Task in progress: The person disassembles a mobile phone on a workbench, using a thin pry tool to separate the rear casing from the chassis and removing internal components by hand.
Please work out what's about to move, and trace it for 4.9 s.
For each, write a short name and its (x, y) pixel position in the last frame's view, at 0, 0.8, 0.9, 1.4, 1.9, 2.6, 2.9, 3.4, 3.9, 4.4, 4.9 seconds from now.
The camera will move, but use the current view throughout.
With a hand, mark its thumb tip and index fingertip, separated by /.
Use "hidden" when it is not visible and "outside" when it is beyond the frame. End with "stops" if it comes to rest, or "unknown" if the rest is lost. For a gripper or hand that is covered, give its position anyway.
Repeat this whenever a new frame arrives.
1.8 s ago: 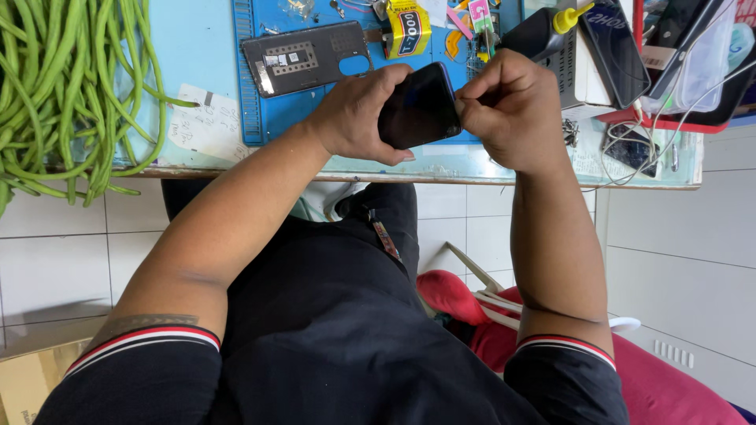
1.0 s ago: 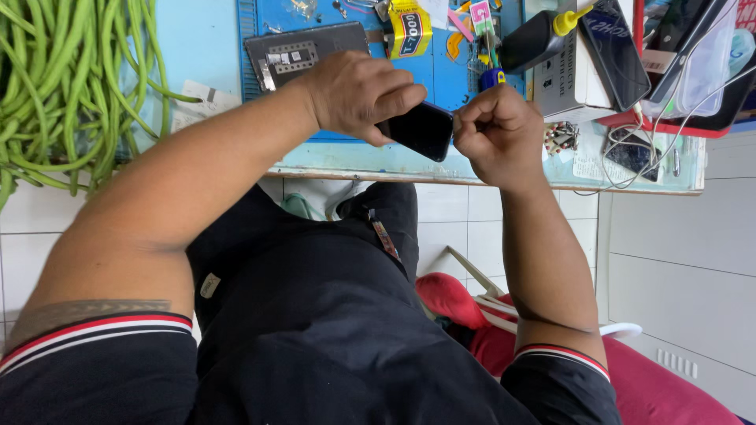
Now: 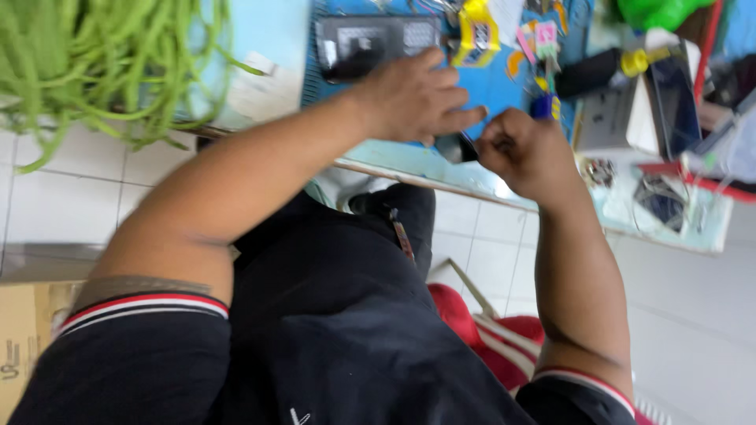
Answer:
smartphone with exposed back: (455, 144) (446, 109) (449, 112) (445, 134) (461, 118) (495, 99) (496, 102) (498, 111) (505, 110) (501, 110) (497, 127)
left hand: (432, 138)/(479, 108) (455, 154)/(481, 97) (456, 157)/(487, 86) (465, 168)/(479, 70) (477, 128)/(437, 22) (503, 124)/(526, 25) (506, 123)/(526, 32) (491, 137)/(538, 51) (480, 144)/(542, 85) (491, 159)/(532, 45) (493, 176)/(527, 83)
right hand: (481, 146)/(492, 139) (485, 149)/(491, 135) (476, 145)/(485, 132) (459, 129)/(466, 117) (482, 108)/(495, 108) (515, 107)/(530, 110) (519, 102)/(538, 93) (538, 98)/(549, 108) (534, 124)/(546, 130) (533, 131)/(551, 133) (529, 126)/(541, 122)

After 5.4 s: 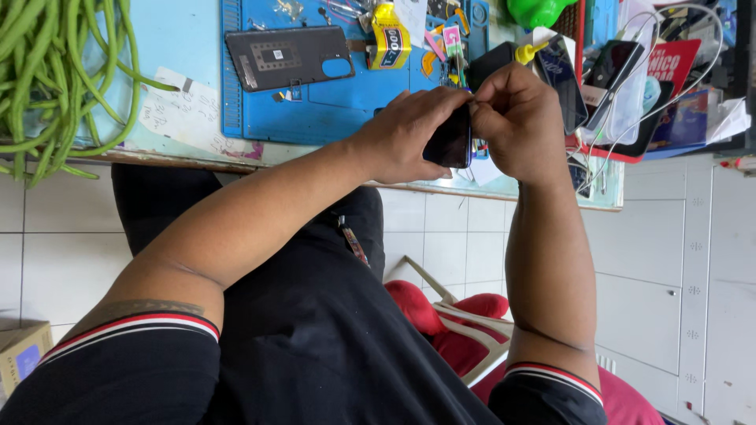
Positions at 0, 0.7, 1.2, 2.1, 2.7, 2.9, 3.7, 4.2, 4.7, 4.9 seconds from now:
smartphone with exposed back: (449, 133) (388, 101) (358, 98) (345, 102) (267, 64) (263, 63) (226, 69) (216, 84) (221, 91) (221, 97)
small black phone bracket: (297, 93) hidden hidden hidden hidden hidden hidden hidden (324, 98) (339, 91)
left hand: (445, 175)/(467, 92) (385, 125)/(414, 31) (307, 79)/(394, 19) (281, 51)/(380, 32) (197, 11)/(282, 2) (180, 4)/(270, 0) (135, 16)/outside (128, 31)/(219, 12) (139, 43)/(227, 22) (139, 45)/(228, 24)
right hand: (473, 106)/(485, 102) (444, 103)/(451, 88) (332, 159)/(387, 111) (341, 176)/(373, 137) (448, 151)/(450, 145) (477, 136)/(480, 132) (506, 133)/(510, 128) (326, 113)/(325, 81) (328, 112)/(327, 88) (341, 97)/(341, 90)

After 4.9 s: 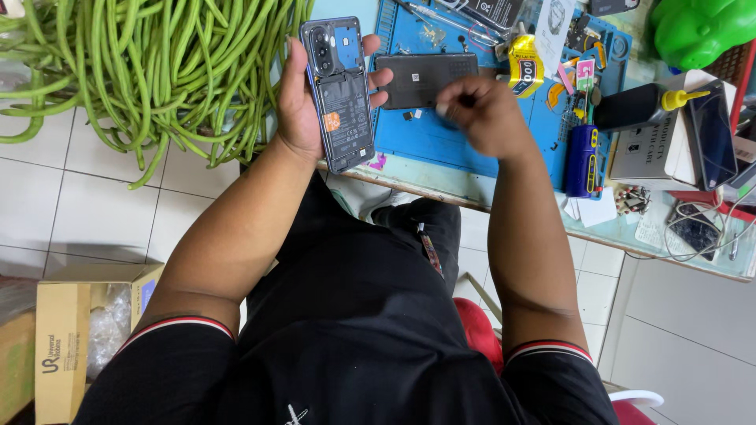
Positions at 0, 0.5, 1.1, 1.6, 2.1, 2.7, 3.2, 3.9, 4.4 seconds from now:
small black phone bracket: (442, 104) (420, 89) (420, 89) (420, 89) (420, 89) (420, 89) hidden hidden hidden
small silver metal shield: (418, 113) (418, 113) (418, 113) (418, 113) (418, 112) (418, 111) (420, 81) (412, 83) (412, 83)
small square metal piece: (408, 116) (408, 116) (408, 116) (408, 116) (408, 116) (408, 116) (408, 116) (397, 120) (441, 82)
right hand: (441, 109)/(443, 103) (434, 117)/(436, 107) (427, 109)/(429, 106) (437, 112)/(438, 107) (427, 114)/(431, 102) (419, 113)/(416, 102) (433, 84)/(437, 78) (402, 125)/(409, 110) (442, 84)/(449, 79)

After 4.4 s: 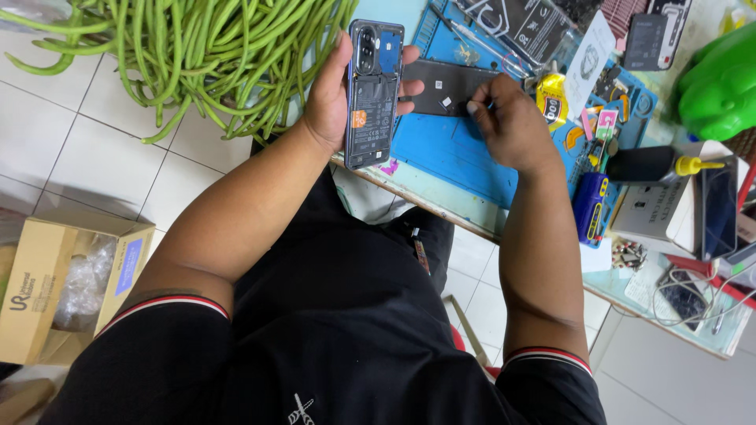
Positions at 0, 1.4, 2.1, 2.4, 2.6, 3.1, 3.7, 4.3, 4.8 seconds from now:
smartphone with exposed back: (373, 94) hidden (515, 161) (488, 178) (495, 173) (504, 185) (503, 185) (499, 182) (497, 181)
thin silver screwdriver with red cap: hidden hidden (641, 242) (618, 235) (601, 230) (546, 215) (537, 200) (541, 196) (557, 199)
left hand: (337, 36)/(400, 39) (285, 62)/(313, 86) (514, 114)/(549, 133) (492, 132)/(531, 138) (498, 125)/(536, 140) (512, 137)/(544, 152) (509, 139)/(541, 152) (506, 135)/(540, 144) (501, 131)/(538, 142)
right hand: (475, 106)/(483, 103) (344, 126)/(345, 108) (590, 275)/(595, 275) (601, 241)/(603, 247) (628, 265)/(627, 265) (556, 238)/(558, 229) (537, 211)/(546, 213) (539, 208)/(552, 209) (549, 202)/(561, 194)

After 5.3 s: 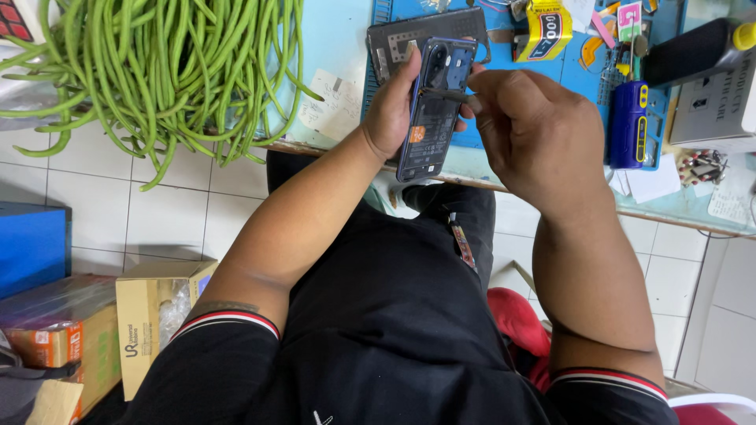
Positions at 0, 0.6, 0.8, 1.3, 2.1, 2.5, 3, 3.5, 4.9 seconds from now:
thin silver screwdriver with red cap: (455, 96) (458, 90) (452, 92) (460, 94) (483, 62) (479, 64) (469, 62) (475, 66) (482, 65)
right hand: (470, 105)/(478, 87) (468, 101)/(472, 79) (468, 103)/(477, 79) (463, 100)/(477, 83) (498, 64)/(503, 60) (493, 64)/(497, 54) (482, 63)/(486, 39) (484, 67)/(488, 42) (489, 64)/(506, 45)

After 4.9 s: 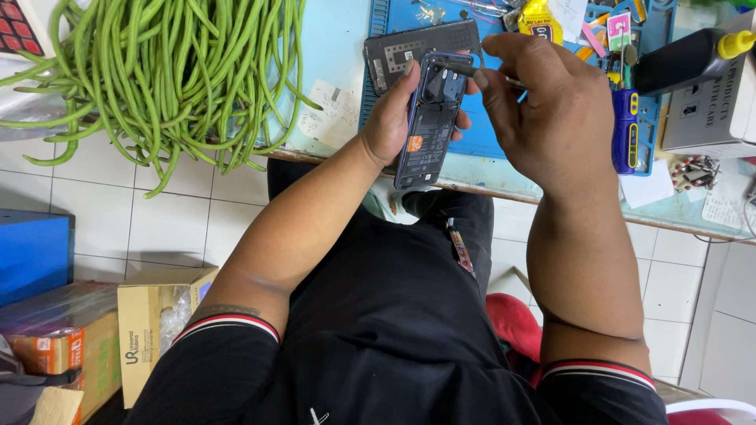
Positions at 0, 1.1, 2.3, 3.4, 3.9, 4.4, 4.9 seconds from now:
smartphone with exposed back: (432, 120) (431, 116) (495, 117) (494, 113) (513, 101) (521, 136) (514, 146)
thin silver screwdriver with red cap: (475, 72) (577, 105) (612, 158) (612, 158) (612, 158) hidden hidden
left hand: (407, 60)/(463, 59) (399, 45)/(472, 54) (504, 94)/(507, 30) (509, 131)/(511, 21) (498, 147)/(534, 30) (492, 167)/(549, 87) (485, 175)/(547, 99)
right hand: (481, 71)/(497, 53) (580, 124)/(590, 120) (509, 142)/(548, 93) (524, 116)/(567, 68) (523, 135)/(552, 106) (555, 134)/(561, 100) (555, 125)/(553, 119)

